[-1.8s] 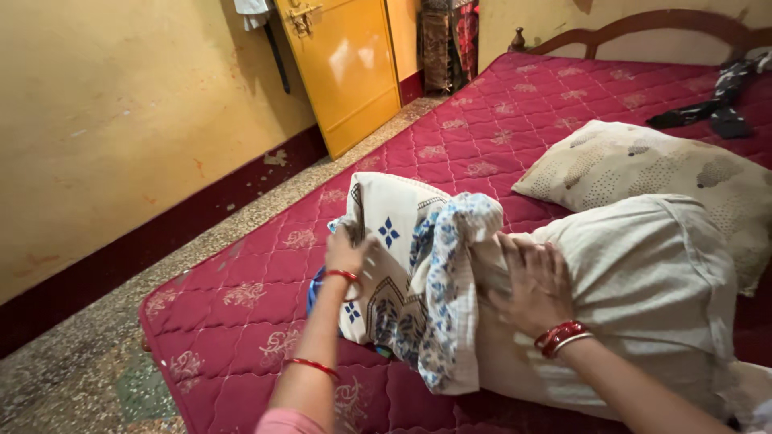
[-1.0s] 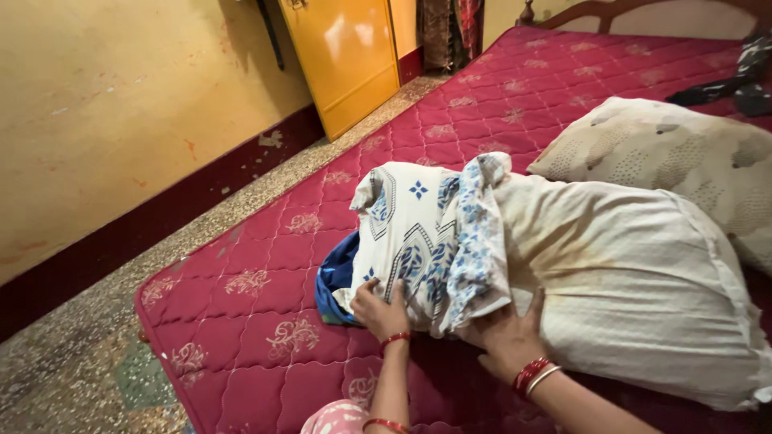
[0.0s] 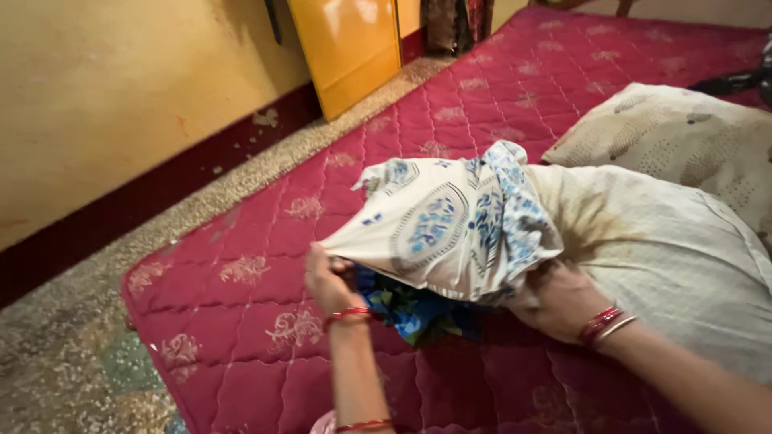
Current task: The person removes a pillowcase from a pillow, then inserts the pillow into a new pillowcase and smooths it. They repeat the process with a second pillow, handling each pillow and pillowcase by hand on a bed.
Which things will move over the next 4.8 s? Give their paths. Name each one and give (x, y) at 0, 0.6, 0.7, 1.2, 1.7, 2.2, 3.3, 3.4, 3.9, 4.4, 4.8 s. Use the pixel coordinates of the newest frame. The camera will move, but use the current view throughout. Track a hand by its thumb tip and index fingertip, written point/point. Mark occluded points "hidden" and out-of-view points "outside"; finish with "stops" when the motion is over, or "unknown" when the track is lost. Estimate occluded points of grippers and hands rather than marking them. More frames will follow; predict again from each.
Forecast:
white and blue floral pillowcase: (449, 227) (445, 226) (445, 226) (445, 232) (447, 230) (450, 228) (442, 243) (446, 244) (435, 254) (433, 258) (428, 243)
white pillow: (639, 265) (634, 253) (632, 251) (646, 274) (650, 276) (650, 272) (641, 277) (646, 281) (646, 274) (635, 276) (627, 258)
left hand: (320, 246)/(331, 252) (306, 246)/(315, 252) (333, 247)/(340, 248) (447, 269)/(448, 282) (439, 255)/(443, 289) (382, 237)/(387, 269) (361, 258)/(370, 252) (349, 259)/(359, 251) (278, 267)/(297, 246) (370, 269)/(361, 275) (380, 274)/(374, 287)
right hand: (523, 307)/(525, 268) (545, 287)/(547, 264) (541, 286)/(538, 256) (508, 327)/(516, 281) (523, 318)/(521, 263) (550, 304)/(542, 267) (510, 330)/(494, 286) (515, 330)/(495, 289) (533, 343)/(515, 322) (594, 356)/(534, 310) (626, 310)/(577, 257)

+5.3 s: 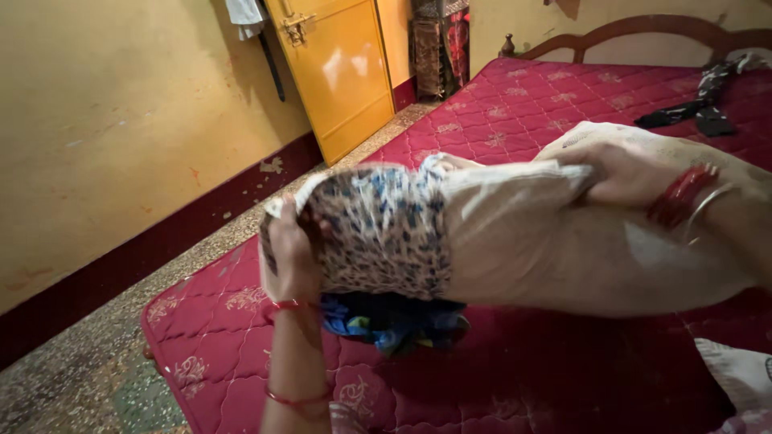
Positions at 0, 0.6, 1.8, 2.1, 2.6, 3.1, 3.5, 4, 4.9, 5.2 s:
white and blue floral pillowcase: (368, 231) (378, 228) (382, 238) (382, 238) (403, 257) (397, 256) (386, 255) (387, 258) stops
white pillow: (567, 235) (537, 237) (530, 228) (528, 228) (565, 249) (564, 252) (562, 257) (551, 254) (553, 257) (557, 260)
dark blue cloth: (392, 319) (392, 319) (303, 293) stops
left hand: (286, 201)/(311, 208) (419, 304)/(392, 265) (385, 304)/(383, 287) (405, 293)/(391, 294) (377, 283)/(377, 291) (346, 271)/(375, 288) (294, 278)/(319, 271) (327, 280)/(332, 277) (407, 311)/(366, 269) (360, 295)/(342, 295)
right hand: (574, 195)/(533, 168) (499, 236)/(505, 194) (482, 268)/(465, 248) (485, 263)/(485, 254) (484, 294)/(475, 248) (489, 313)/(475, 254) (497, 312)/(474, 249) (486, 329)/(468, 258) (478, 301)/(466, 258) (492, 294)/(474, 264)

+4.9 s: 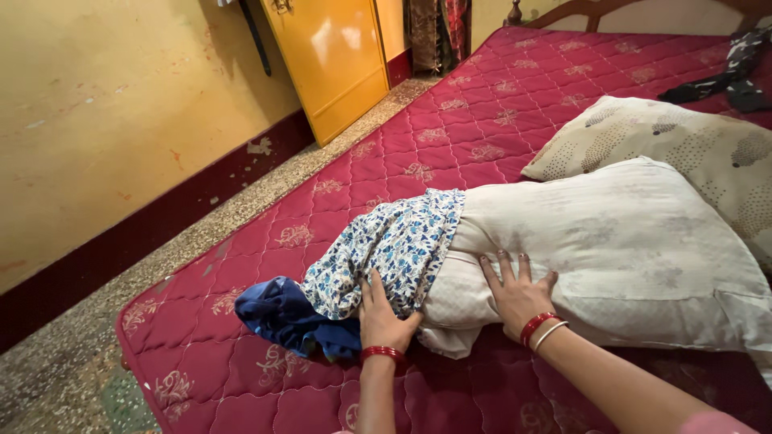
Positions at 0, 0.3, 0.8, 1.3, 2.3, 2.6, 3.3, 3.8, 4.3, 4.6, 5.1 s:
white and blue floral pillowcase: (386, 258) (389, 260) (388, 261) (389, 255) (375, 282) (379, 281) (380, 281) (388, 219) (393, 235) (372, 241) (386, 259)
white pillow: (585, 256) (589, 258) (585, 255) (581, 250) (558, 279) (556, 289) (570, 300) (598, 255) (617, 273) (625, 280) (626, 303)
left hand: (416, 315)/(369, 268) (361, 295)/(342, 295) (366, 286)/(377, 294) (342, 274)/(354, 276) (319, 280)/(308, 287) (370, 277)/(340, 275) (350, 289)/(329, 301) (372, 246)/(323, 255) (430, 195)/(410, 177) (487, 185)/(452, 176) (440, 204)/(425, 179)
right hand: (496, 303)/(482, 255) (511, 295)/(491, 261) (503, 308)/(502, 283) (484, 303)/(463, 253) (470, 315)/(473, 308) (460, 249)/(468, 213) (488, 263)/(499, 267) (525, 191)/(527, 197) (497, 302)/(500, 296) (503, 304)/(499, 294) (479, 295)/(479, 204)

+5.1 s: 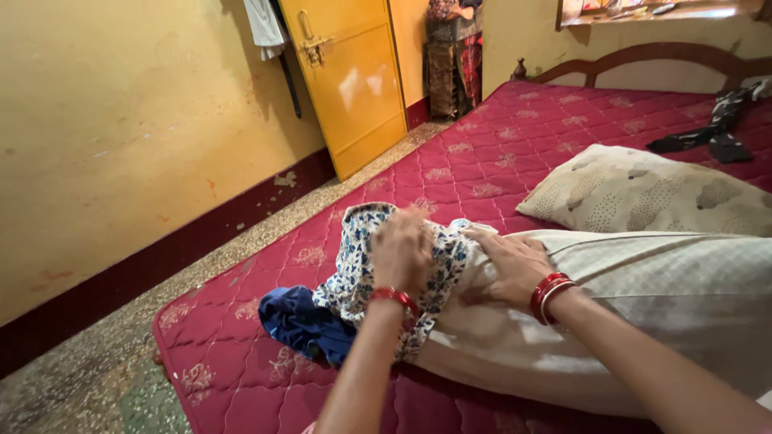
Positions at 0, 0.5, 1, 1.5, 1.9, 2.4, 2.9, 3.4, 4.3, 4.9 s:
white and blue floral pillowcase: (386, 275) (400, 291) (370, 292) (365, 294) (364, 279) (368, 273) (355, 278) (345, 276) (330, 262) (337, 333)
white pillow: (579, 316) (572, 319) (567, 315) (549, 312) (537, 303) (536, 301) (523, 308) (517, 310) (528, 316) (520, 314)
left hand: (432, 229)/(420, 209) (374, 219)/(368, 231) (310, 233)/(323, 234) (315, 276)/(329, 280) (368, 300)/(335, 288) (365, 296)/(355, 294) (333, 315)/(335, 320) (315, 300)/(320, 295) (384, 237)/(367, 216) (351, 307)/(348, 301)
right hand: (460, 305)/(463, 230) (460, 308)/(463, 231) (458, 310)/(461, 247) (462, 298)/(470, 238) (439, 334)/(434, 234) (445, 332)/(442, 234) (434, 338)/(441, 253) (437, 340)/(446, 259) (432, 349)/(444, 280) (441, 348)/(450, 275)

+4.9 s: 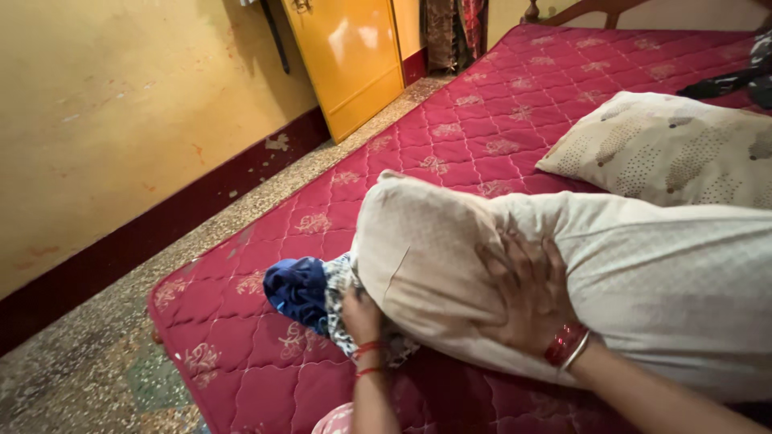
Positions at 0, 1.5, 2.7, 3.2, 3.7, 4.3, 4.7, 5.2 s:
white and blue floral pillowcase: (350, 307) (361, 249) (359, 228) (364, 241) (439, 253) (273, 250) (312, 283) (312, 283)
white pillow: (567, 287) (585, 240) (585, 240) (585, 240) (585, 240) (585, 240) (586, 238) (577, 243)
left hand: (363, 280)/(359, 274) (383, 267)/(377, 265) (230, 159)/(237, 140) (212, 84)/(224, 80) (398, 230)/(380, 184) (220, 206)/(220, 180) (442, 275)/(424, 234) (483, 290)/(444, 258)
right hand: (470, 324)/(482, 244) (475, 318)/(464, 257) (519, 158)/(516, 155) (480, 195)/(471, 190) (452, 152)/(433, 167) (546, 278)/(546, 223) (581, 303)/(556, 240) (597, 278)/(617, 224)

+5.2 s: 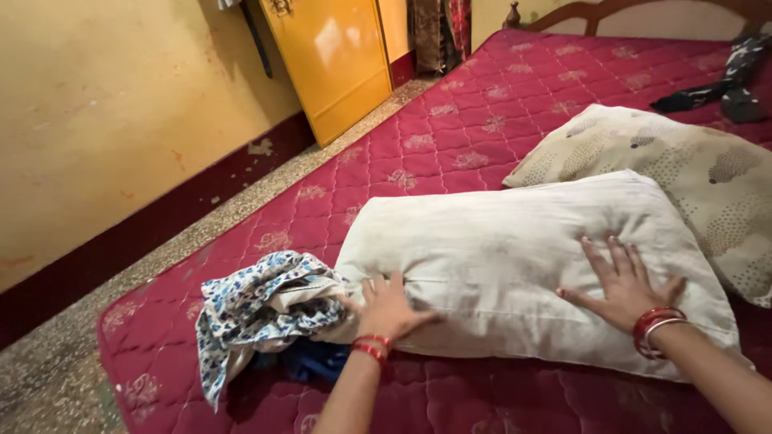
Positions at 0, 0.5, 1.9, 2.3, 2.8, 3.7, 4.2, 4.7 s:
white pillow: (531, 268) (536, 273) (548, 254) (573, 235) (687, 182) (673, 169) (693, 168) (705, 165)
left hand: (436, 315)/(399, 279) (496, 274)/(468, 236) (453, 299)/(450, 315) (492, 227)/(487, 227) (643, 157)/(619, 146) (757, 217)/(739, 175) (714, 297)/(727, 238) (744, 317)/(762, 260)
right hand: (561, 300)/(584, 242) (575, 312)/(593, 252) (661, 256)/(700, 238) (681, 249)/(727, 208) (769, 255)/outside (699, 284)/(754, 249) (698, 302)/(763, 243) (736, 301)/outside

